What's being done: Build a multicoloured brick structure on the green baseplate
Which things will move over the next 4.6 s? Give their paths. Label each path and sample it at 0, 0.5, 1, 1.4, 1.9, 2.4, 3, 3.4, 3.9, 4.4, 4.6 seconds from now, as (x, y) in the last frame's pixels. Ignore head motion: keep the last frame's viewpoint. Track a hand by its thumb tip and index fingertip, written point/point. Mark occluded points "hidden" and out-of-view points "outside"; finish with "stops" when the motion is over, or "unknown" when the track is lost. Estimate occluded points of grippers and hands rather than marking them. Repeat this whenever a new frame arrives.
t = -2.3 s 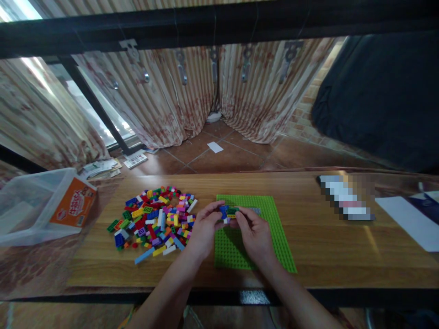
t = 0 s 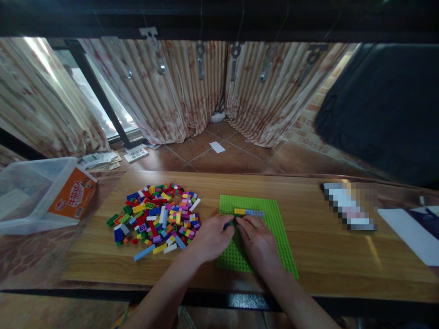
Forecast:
dark blue brick: (228, 224) (229, 224) (232, 225) (232, 223) (232, 220) (233, 222) (214, 204) (207, 201) (231, 227) (242, 226) (237, 229)
thin blue brick: hidden hidden hidden hidden hidden hidden (223, 230) (211, 227) (212, 229) stops
long white brick: hidden hidden hidden hidden (224, 228) (225, 234) (214, 213) (207, 211) (220, 233) hidden hidden
left hand: (232, 227)/(241, 225) (231, 227)/(239, 226) (233, 228)/(237, 229) (229, 212)/(234, 215) (235, 214)/(237, 212) (238, 215)/(241, 220) (217, 205)/(220, 201) (210, 201)/(212, 198) (233, 223)/(236, 212) (217, 211)/(220, 202) (210, 213)/(218, 215)
right hand: (240, 226)/(234, 222) (242, 228)/(236, 220) (240, 226)/(233, 222) (239, 224)/(234, 217) (236, 226)/(233, 215) (241, 222)/(231, 223) (225, 233)/(220, 230) (214, 233)/(210, 231) (233, 234)/(226, 223) (242, 232)/(244, 231) (238, 234)/(242, 235)

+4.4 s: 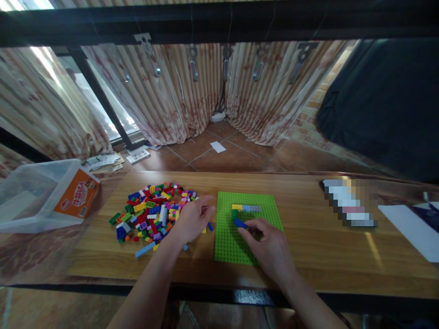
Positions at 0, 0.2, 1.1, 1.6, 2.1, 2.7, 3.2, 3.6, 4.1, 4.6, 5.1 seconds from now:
left hand: (215, 209)/(218, 200) (209, 211)/(217, 213) (227, 223)/(230, 225) (230, 223)/(232, 222) (231, 220)/(232, 223) (234, 217)/(231, 222) (232, 216)/(232, 222) (233, 216)/(231, 223) (237, 221)/(235, 210) (251, 245)/(238, 217) (241, 240)/(239, 215)
right hand: (240, 229)/(242, 228) (236, 231)/(240, 232) (235, 229)/(237, 230) (237, 227)/(237, 225) (237, 226)/(237, 226) (238, 225)/(237, 227) (236, 225)/(236, 227) (235, 225)/(235, 227) (266, 208)/(258, 213) (276, 204)/(267, 212) (273, 206)/(268, 205)

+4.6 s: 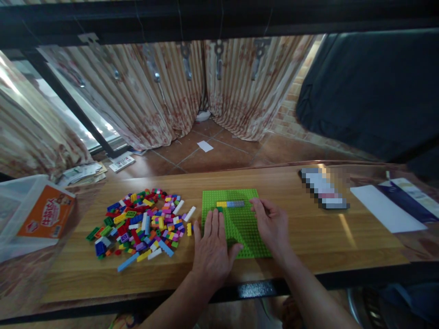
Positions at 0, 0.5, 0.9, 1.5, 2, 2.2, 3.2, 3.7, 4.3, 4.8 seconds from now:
left hand: (237, 242)/(223, 215) (227, 238)/(223, 214) (218, 233)/(217, 199) (217, 230)/(217, 196) (218, 230)/(217, 197) (218, 230)/(218, 197) (218, 231)/(218, 200) (219, 232)/(218, 200) (189, 214)/(193, 199) (112, 242)/(119, 239)
right hand: (255, 199)/(249, 208) (254, 201)/(250, 200) (250, 205)/(246, 199) (247, 208)/(244, 197) (247, 207)/(246, 197) (247, 206)/(246, 197) (241, 212)/(246, 195) (236, 214)/(242, 198) (235, 215)/(239, 206) (230, 216)/(231, 211)

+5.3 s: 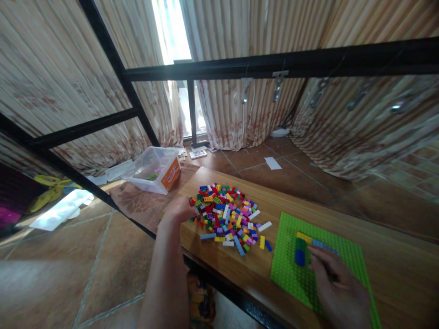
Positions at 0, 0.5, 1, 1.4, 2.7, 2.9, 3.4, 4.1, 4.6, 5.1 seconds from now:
dark blue brick: hidden hidden hidden (249, 218) (305, 263) stops
left hand: (194, 214)/(192, 213) (200, 217)/(198, 213) (200, 218)/(200, 212) (249, 227)/(252, 218) (292, 253)/(298, 254) (292, 255)/(298, 255) (301, 255)/(296, 255) stops
right hand: (313, 257)/(309, 250) (320, 257)/(313, 249) (331, 255)/(321, 248) (337, 255)/(325, 247) (316, 271)/(309, 264) (318, 271)/(310, 265) (317, 271)/(310, 266) (317, 272)/(308, 262) (316, 272)/(309, 262) (365, 257)/(358, 244)

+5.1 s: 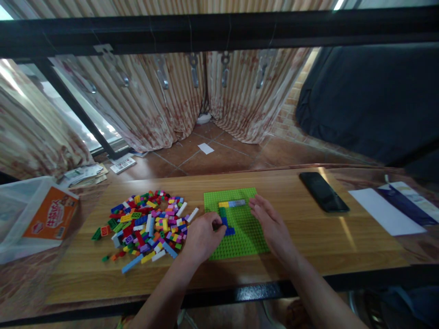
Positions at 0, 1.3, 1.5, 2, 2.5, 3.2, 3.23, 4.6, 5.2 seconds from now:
right hand: (255, 205)/(254, 196) (228, 233)/(243, 196) (226, 235)/(241, 197) (228, 233)/(240, 198) (232, 235)/(234, 207) (231, 235)/(231, 228) stops

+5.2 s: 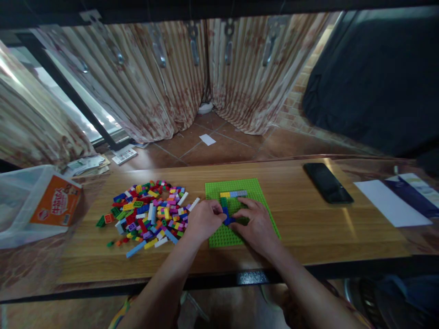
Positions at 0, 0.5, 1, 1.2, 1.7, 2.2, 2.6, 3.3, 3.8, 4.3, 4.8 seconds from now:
left hand: (223, 215)/(223, 217) (220, 211)/(223, 217) (227, 217)/(223, 217) (226, 217)/(223, 217) (226, 217)/(223, 217) (226, 217)/(223, 218) (217, 210)/(221, 218) (219, 195)/(220, 190) (215, 191)/(218, 189) (216, 191)/(220, 190) (219, 202)/(220, 194)
right hand: (232, 224)/(232, 219) (233, 226)/(232, 218) (234, 222)/(231, 218) (234, 221)/(232, 218) (233, 222)/(231, 219) (234, 222)/(232, 218) (239, 213)/(238, 210) (260, 193)/(255, 184) (258, 195)/(253, 185) (258, 200)/(253, 193) (227, 228)/(228, 219)

